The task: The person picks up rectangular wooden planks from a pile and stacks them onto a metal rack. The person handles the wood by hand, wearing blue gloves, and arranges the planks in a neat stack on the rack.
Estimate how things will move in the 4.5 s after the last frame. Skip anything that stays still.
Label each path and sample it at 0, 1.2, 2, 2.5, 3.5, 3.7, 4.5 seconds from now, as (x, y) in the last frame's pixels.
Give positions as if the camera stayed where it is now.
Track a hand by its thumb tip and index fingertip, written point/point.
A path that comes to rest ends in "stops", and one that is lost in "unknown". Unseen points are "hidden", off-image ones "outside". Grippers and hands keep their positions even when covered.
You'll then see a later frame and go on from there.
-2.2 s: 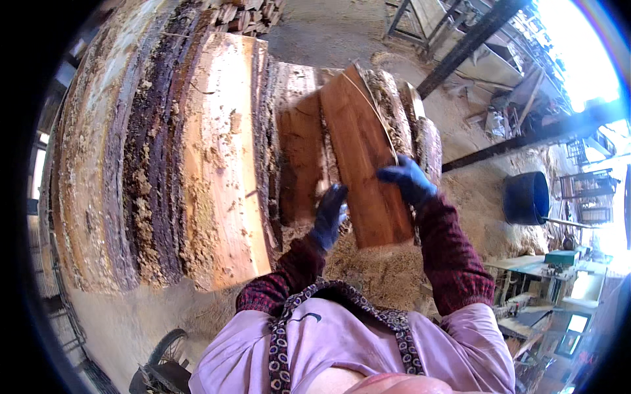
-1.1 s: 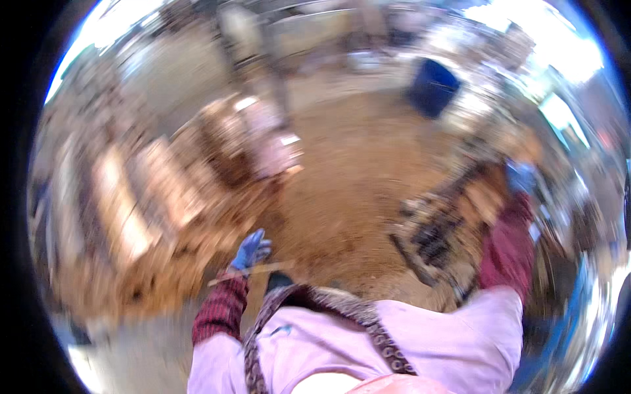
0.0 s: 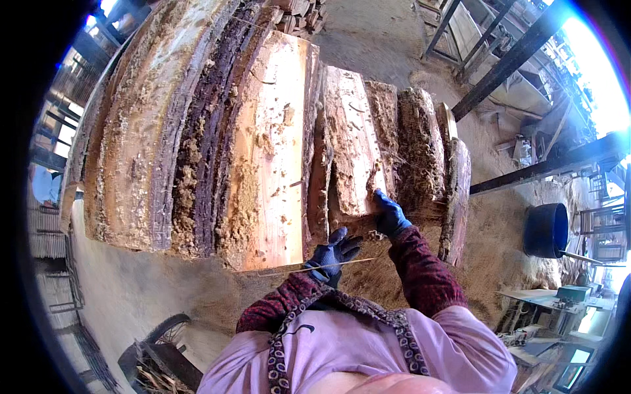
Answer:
pale plank with dark bark edge: (353, 141) outside hidden hidden hidden hidden hidden
sawdust-covered brown plank: (383, 133) (383, 133) (383, 133) (400, 218) hidden hidden hidden
pale rough wooden plank: (146, 128) (146, 128) (146, 128) (146, 128) (146, 128) (146, 128) (175, 141)
left hand: (338, 229)/(351, 231) (520, 379)/(519, 376) (348, 222)/(345, 224) (390, 220)/(390, 228) (421, 338)/(426, 311) (383, 345)/(367, 312) (220, 326)/(198, 273)
right hand: (381, 189)/(371, 189) outside (397, 236)/(398, 225) (418, 263)/(404, 257) (554, 352)/(559, 352) (529, 321)/(547, 310) (246, 143)/(238, 142)

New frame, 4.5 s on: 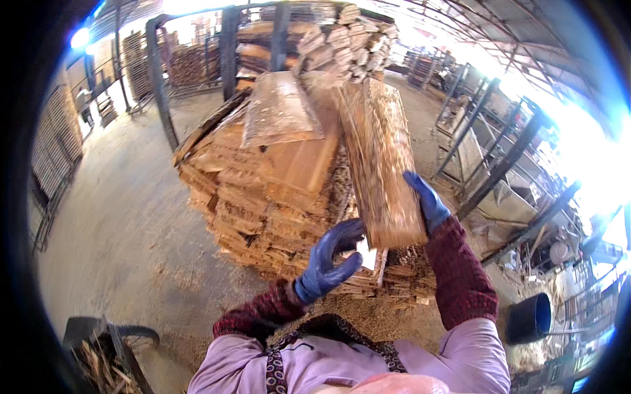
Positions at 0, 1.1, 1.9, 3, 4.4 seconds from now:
pale rough wooden plank: (383, 163) (563, 366) hidden hidden hidden
yellow-orange bark-edged plank: (309, 143) hidden (310, 148) (557, 390) hidden
dark orange bark-edged plank: hidden hidden (349, 135) hidden (333, 155)
left hand: (363, 252)/(362, 220) (445, 356)/(451, 341) (300, 187)/(283, 162) outside/(550, 376) (321, 200)/(303, 174)
right hand: (410, 176)/(393, 178) (551, 376)/(555, 370) (345, 160)/(329, 161) unknown

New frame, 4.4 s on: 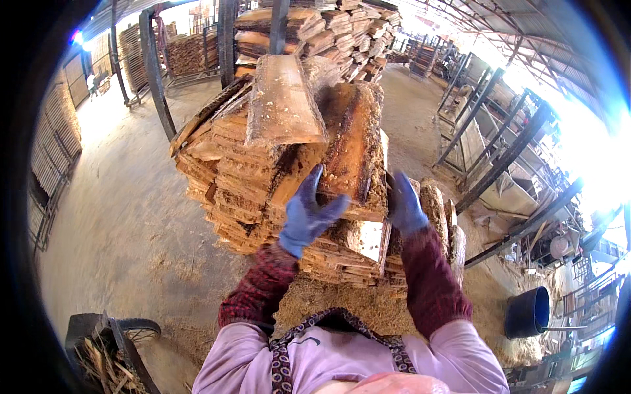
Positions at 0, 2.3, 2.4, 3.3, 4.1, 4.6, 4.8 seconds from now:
bunch of broad wooden planks: (299, 172) (299, 172) (299, 172) (406, 237) (523, 391) hidden (562, 392)
left hand: (339, 197)/(319, 167) (316, 263)/(301, 241) (299, 252)/(284, 231) (392, 229)/(416, 227) (512, 389)/(527, 367) unknown
right hand: (392, 175)/(379, 170) (435, 258)/(433, 253) (429, 251)/(425, 245) (448, 281)/(437, 268) outside unknown

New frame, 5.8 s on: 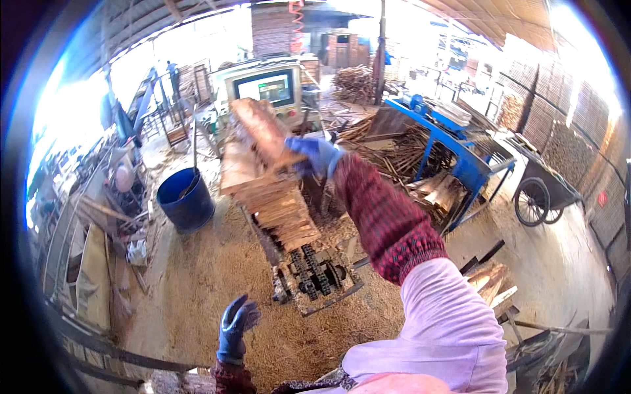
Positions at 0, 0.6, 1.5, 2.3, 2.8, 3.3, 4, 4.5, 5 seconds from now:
narrow reddish wooden slab: (264, 130) (346, 289) outside hidden hidden hidden hidden hidden hidden
bunch of orange bark-edged slabs: hidden hidden (227, 386) (269, 378) outside (214, 350) (373, 228) (379, 218) (385, 189)
left hand: (244, 308)/(246, 296) (324, 322)/(318, 311) outside outside outside outside (384, 213)/(390, 210) (386, 172)/(390, 176) (402, 145)/(402, 150)
right hand: (297, 138)/(290, 147) (353, 309)/(338, 294) (198, 386)/(201, 375) (216, 373)/(227, 380) (232, 381)/(234, 383) (293, 350)/(264, 336) (429, 214)/(418, 213) (416, 184)/(405, 188) (424, 154)/(416, 156)

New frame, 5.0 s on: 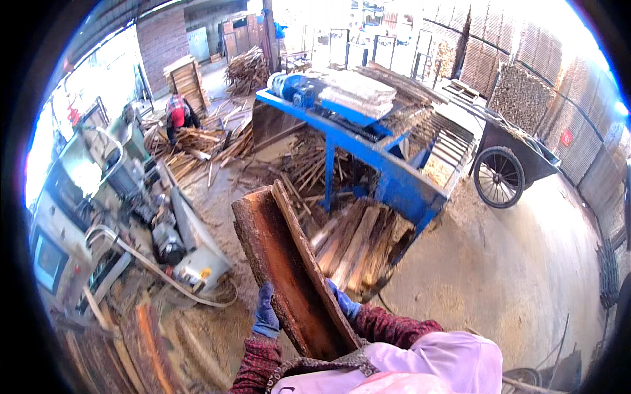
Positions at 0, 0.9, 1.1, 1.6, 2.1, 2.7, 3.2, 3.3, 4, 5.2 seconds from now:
bunch of orange bark-edged slabs: (291, 271) (350, 252) (350, 252) (350, 252) (350, 252) (350, 252) (350, 252) (350, 252) hidden hidden
bunch of rough reddish bark slabs: (153, 350) (153, 350) (153, 350) (166, 352) (168, 366) (228, 335) (329, 227) (343, 220) (367, 225) (367, 225)
left hand: (265, 280)/(276, 271) (259, 210)/(256, 214) (186, 305)/(168, 308) (170, 393)/outside (168, 382)/(170, 382) (189, 343)/(199, 337) (351, 242)/(338, 236) (365, 229)/(354, 226) (433, 171)/(429, 160) (424, 184)/(417, 181)
right hand: (324, 273)/(308, 277) (390, 179)/(383, 186) (339, 208)/(331, 216) (198, 345)/(201, 354) (168, 362)/(178, 366) (211, 320)/(224, 322) (377, 222)/(368, 224) (388, 214)/(379, 214) (475, 189)/(470, 193) (416, 227)/(411, 224)

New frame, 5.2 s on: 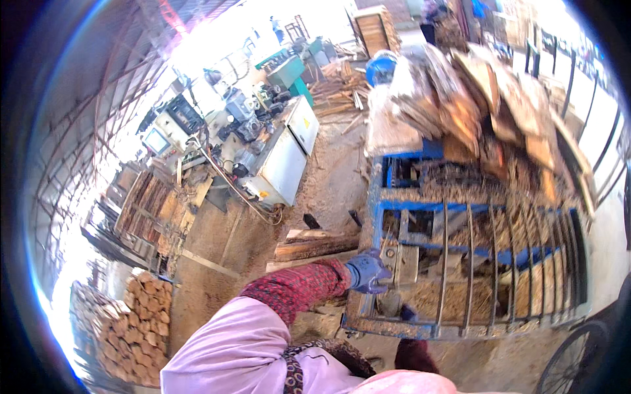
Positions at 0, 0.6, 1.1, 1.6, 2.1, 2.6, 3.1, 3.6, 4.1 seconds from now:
pale slab with dark bark back: (532, 128) (532, 128) (541, 123) (563, 193) (532, 301) (524, 267) (533, 253) (515, 233) hidden
long pale slab with orange-brown back: (572, 153) (572, 153) (572, 153) (572, 153) (572, 153) (572, 153) (572, 153) (562, 123) (595, 176)
left hand: (383, 288)/(385, 276) (387, 286)/(387, 271) (380, 285)/(384, 275) (497, 266)/(501, 261) (516, 325)/(513, 324) (525, 328)/(519, 291) (513, 309)/(524, 274) (517, 262)/(505, 236) (593, 234)/(591, 241)
right hand: (395, 319)/(396, 311) (471, 327)/(475, 317) (563, 163)/(551, 175) (557, 261)/(544, 267) (536, 356)/(519, 355) (531, 298)/(524, 296) (536, 273)/(532, 269) (576, 185)/(586, 162) (620, 226)/(607, 223)

